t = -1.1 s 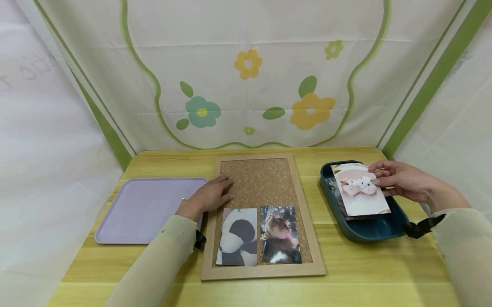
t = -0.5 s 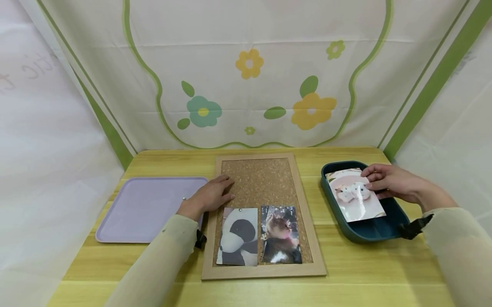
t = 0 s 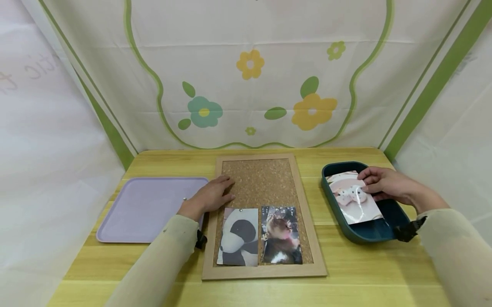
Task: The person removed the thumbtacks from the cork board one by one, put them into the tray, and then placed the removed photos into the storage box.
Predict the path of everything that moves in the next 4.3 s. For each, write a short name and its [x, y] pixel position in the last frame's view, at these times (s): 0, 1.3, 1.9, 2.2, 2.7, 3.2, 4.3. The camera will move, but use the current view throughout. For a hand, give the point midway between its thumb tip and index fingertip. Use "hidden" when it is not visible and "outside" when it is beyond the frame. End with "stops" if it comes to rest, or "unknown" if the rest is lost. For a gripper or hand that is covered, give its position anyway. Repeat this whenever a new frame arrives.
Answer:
right hand: [362, 185] [362, 182] [350, 176] [340, 177] [319, 185] [291, 209] [254, 247]

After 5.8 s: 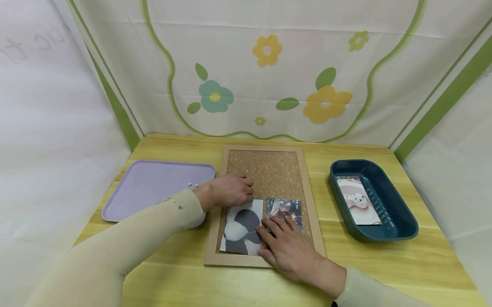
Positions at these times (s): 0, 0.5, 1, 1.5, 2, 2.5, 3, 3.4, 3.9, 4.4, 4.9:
left hand: [246, 200] [246, 200] [247, 200] [246, 199] [250, 201] [250, 201] [249, 201] [248, 198] [245, 196] [240, 191] [210, 182]

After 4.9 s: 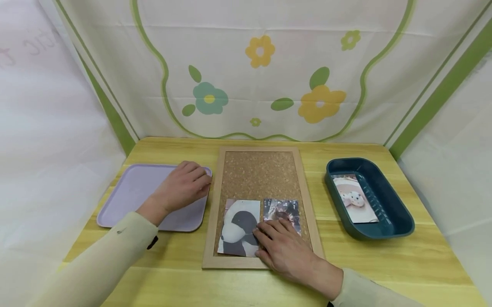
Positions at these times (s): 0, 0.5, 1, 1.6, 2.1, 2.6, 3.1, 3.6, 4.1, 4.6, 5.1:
left hand: [206, 184] [179, 185] [175, 192] [176, 194] [178, 194] [180, 193] [181, 193] [214, 203] [230, 222] [230, 227] unknown
right hand: [255, 244] [255, 244] [255, 244] [254, 245] [254, 244] [255, 244] [255, 244] [255, 244] [255, 243] [258, 241] [265, 208]

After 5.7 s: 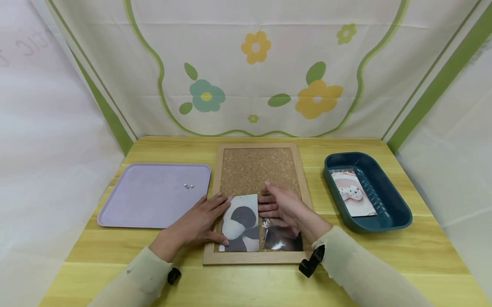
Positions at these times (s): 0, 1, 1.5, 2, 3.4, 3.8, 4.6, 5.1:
panda photo: [240, 223] [240, 222] [242, 222] [246, 218] [323, 187] [351, 178] [370, 183] [365, 188]
right hand: [264, 187] [254, 206] [254, 206] [260, 201] [336, 167] [362, 160] [381, 164] [373, 169]

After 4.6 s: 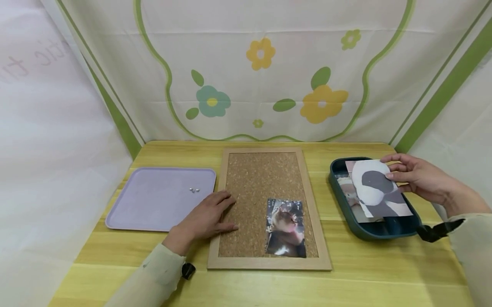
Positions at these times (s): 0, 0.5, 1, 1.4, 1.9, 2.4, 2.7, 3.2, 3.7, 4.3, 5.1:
panda photo: [377, 188] [371, 193] [366, 195] [364, 194] [363, 196] [364, 198] stops
right hand: [387, 169] [380, 173] [373, 175] [369, 176] [365, 176] [368, 178] [373, 181] [372, 172] [357, 176] [325, 197] [302, 231]

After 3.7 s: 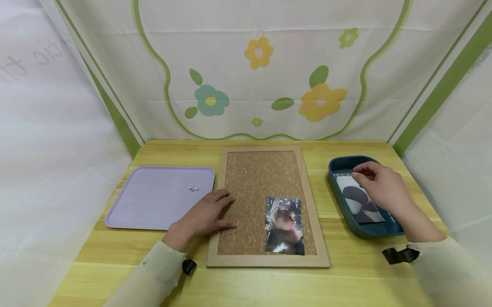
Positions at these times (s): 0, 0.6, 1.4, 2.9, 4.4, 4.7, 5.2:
left hand: [235, 212] [236, 211] [270, 201] [287, 203] stops
right hand: [355, 174] [323, 195] [300, 229] stops

